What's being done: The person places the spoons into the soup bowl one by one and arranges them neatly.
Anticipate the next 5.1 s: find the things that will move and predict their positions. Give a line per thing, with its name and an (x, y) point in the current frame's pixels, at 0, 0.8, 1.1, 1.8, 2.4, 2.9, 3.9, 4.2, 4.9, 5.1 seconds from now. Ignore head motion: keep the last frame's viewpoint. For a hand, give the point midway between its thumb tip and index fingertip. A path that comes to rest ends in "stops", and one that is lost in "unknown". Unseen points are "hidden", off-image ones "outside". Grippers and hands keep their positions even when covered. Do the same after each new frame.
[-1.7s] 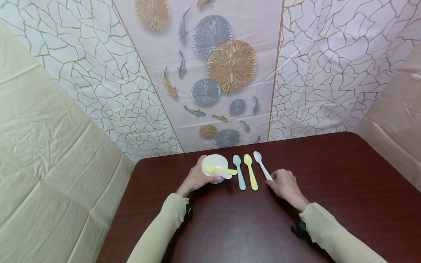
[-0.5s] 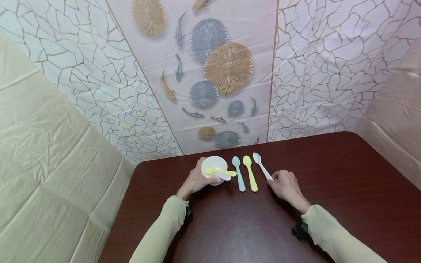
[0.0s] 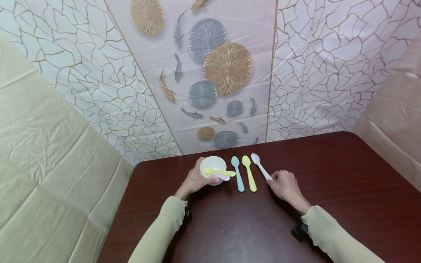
right hand: (271, 180) (273, 181) (273, 181) (273, 182) (275, 181) (277, 180) (280, 177) (280, 175) (277, 169) (274, 168)

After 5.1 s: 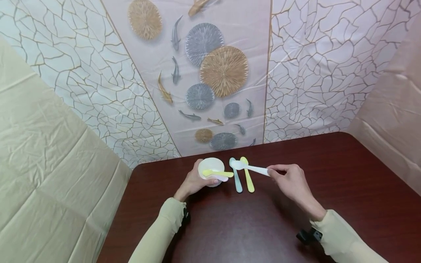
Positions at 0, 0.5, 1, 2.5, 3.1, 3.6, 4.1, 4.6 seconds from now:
white plastic spoon: (251, 168) (241, 167) (232, 167) (219, 169) stops
right hand: (271, 168) (261, 166) (252, 166) (237, 166) (234, 168) (233, 168) (238, 170) (246, 170)

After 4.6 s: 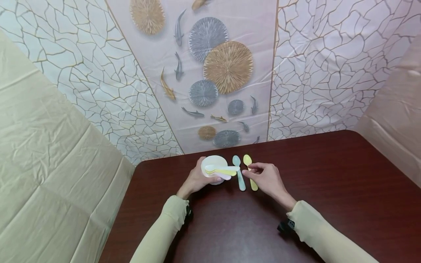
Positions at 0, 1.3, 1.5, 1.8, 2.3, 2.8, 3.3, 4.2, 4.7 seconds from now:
right hand: (249, 169) (258, 179) (258, 180) (258, 182) stops

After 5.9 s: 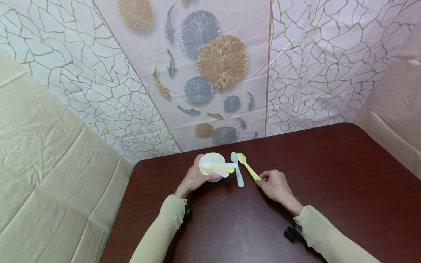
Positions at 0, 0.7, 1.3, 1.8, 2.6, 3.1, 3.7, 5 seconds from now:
yellow plastic spoon: (249, 168) (250, 168) (252, 162) (249, 157) (232, 156) (222, 160) stops
right hand: (261, 180) (262, 178) (265, 171) (265, 163) (252, 156) (242, 155) (237, 157) (246, 162)

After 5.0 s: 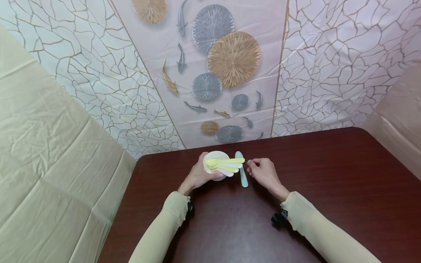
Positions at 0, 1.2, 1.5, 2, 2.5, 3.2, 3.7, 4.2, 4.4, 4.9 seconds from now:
light blue plastic spoon: (242, 169) (242, 169) (242, 169) (242, 169) (242, 168) (248, 156) (252, 153) (252, 148) (250, 148) (244, 145)
right hand: (251, 162) (250, 181) (250, 183) (251, 185) (251, 181) (257, 170) (262, 165) (265, 158) (265, 156) (263, 151)

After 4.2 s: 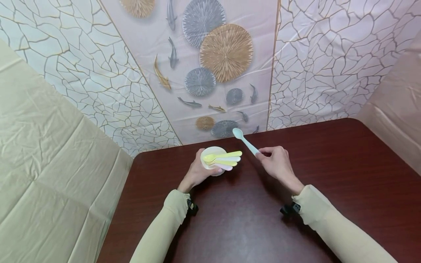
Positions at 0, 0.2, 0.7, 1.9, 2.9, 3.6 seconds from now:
light blue plastic spoon: (247, 142) (245, 142) (239, 139) (224, 149) (221, 153) (221, 153)
right hand: (260, 152) (261, 150) (259, 144) (242, 143) (238, 145) (237, 148)

